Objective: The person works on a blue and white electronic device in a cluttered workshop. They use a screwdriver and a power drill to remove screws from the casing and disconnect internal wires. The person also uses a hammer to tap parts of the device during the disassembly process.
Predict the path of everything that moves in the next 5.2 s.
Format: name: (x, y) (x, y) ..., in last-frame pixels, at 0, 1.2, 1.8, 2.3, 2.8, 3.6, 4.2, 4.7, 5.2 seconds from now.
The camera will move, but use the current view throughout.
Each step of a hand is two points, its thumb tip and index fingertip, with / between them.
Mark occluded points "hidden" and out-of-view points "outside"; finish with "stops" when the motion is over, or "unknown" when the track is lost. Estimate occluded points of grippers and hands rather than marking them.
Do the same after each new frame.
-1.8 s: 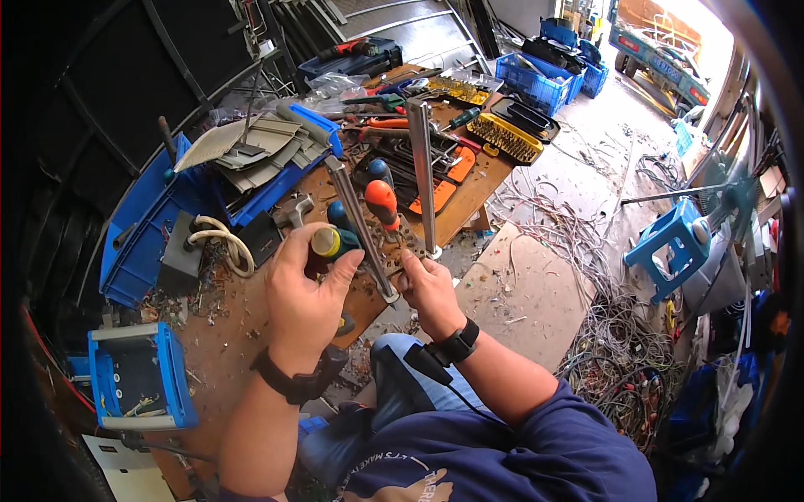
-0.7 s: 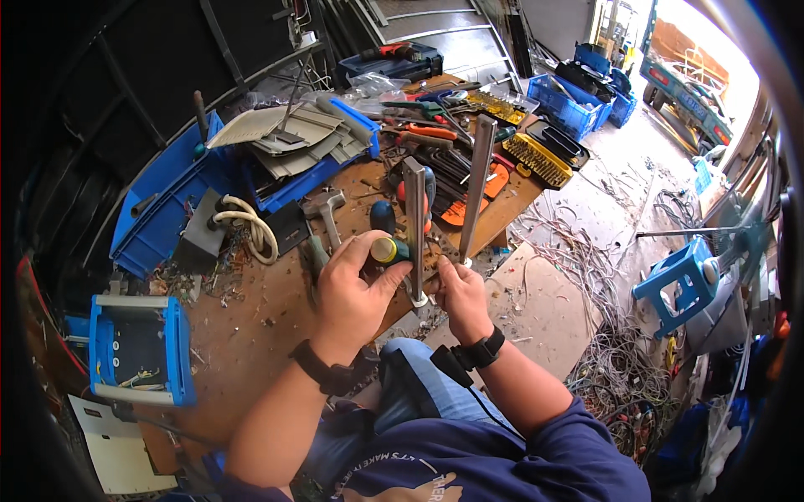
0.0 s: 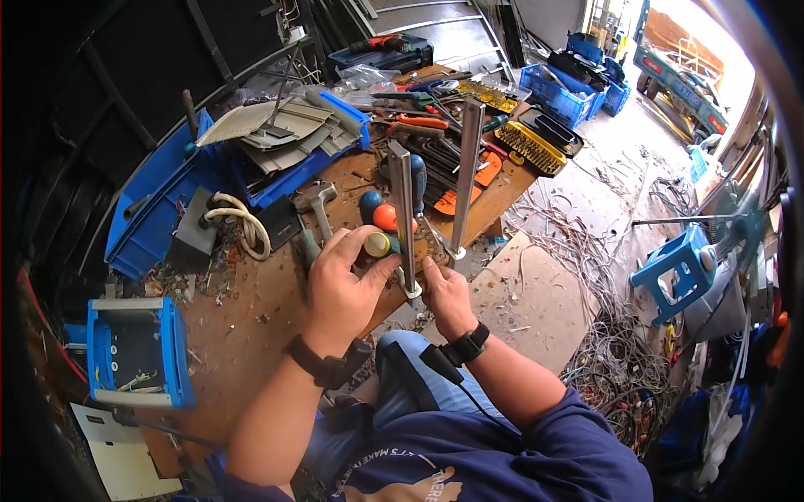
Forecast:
green and yellow screwdriver: (386, 245) (377, 221) (376, 181) (345, 190) (312, 204) (307, 237) (250, 253) (274, 337) (238, 336)
left hand: (400, 260)/(379, 233) (372, 215)/(361, 189) (379, 164)/(356, 133) (321, 160)/(320, 141) (275, 168)/(283, 151) (274, 211)/(279, 186) (197, 227)/(214, 205) (270, 362)/(226, 325) (124, 363)/(118, 356)
right hand: (427, 258)/(416, 280) (431, 248)/(423, 268) (437, 249)/(433, 269) (440, 248)/(439, 272) (434, 246)/(437, 270) (429, 257)/(430, 266) (447, 318)/(453, 321) (290, 375)/(272, 281) (253, 345)/(242, 317)

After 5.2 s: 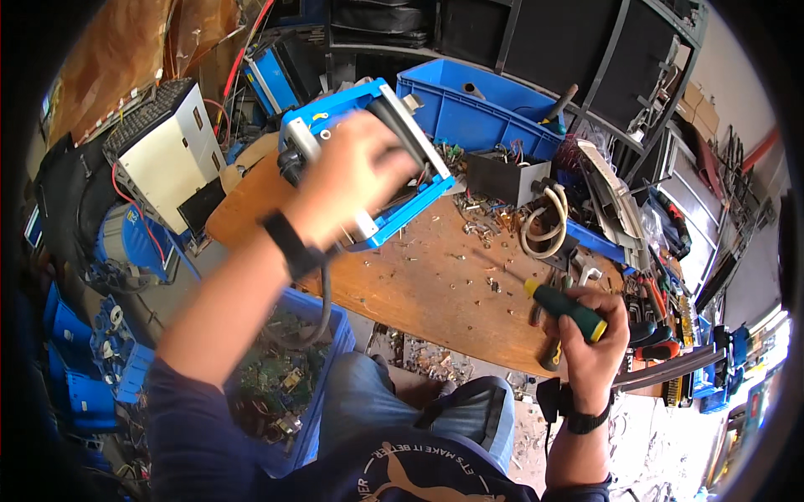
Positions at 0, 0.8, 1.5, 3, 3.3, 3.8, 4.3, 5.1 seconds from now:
green and yellow screwdriver: (558, 305) (470, 215) (461, 214) (459, 213) (470, 217) (451, 213) stops
left hand: (414, 168)/(405, 152) (311, 116)/(304, 115) (304, 115)/(303, 109) (303, 112)/(310, 95) (301, 114)/(310, 99) (301, 112)/(308, 99) (301, 114)/(310, 98) (310, 112)/(318, 114)
right hand: (564, 323)/(582, 304) (472, 230)/(479, 210) (468, 232)/(470, 215) (463, 231)/(463, 200) (478, 232)/(472, 206) (454, 233)/(461, 201) (448, 228)/(457, 200) (452, 224)/(459, 195)

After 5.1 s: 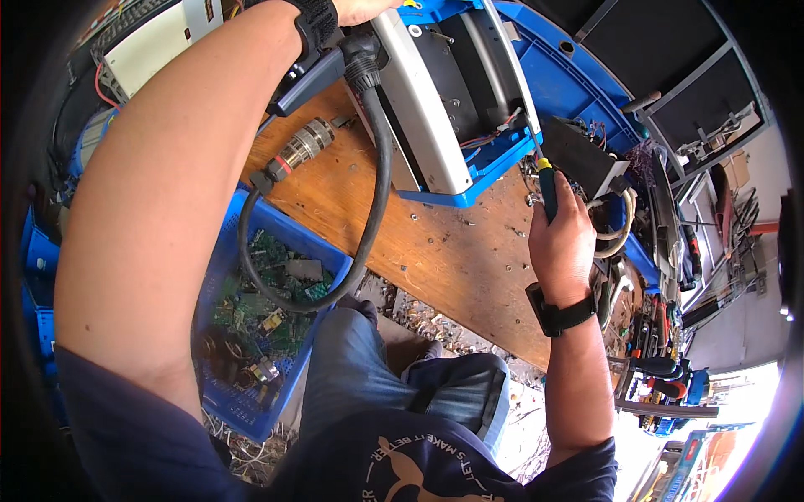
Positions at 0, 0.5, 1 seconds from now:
left hand: (405, 5)/(411, 11) (409, 8)/(415, 12) (389, 3)/outside
right hand: (543, 204)/(560, 173) (562, 210)/(568, 177) (536, 202)/(555, 176)

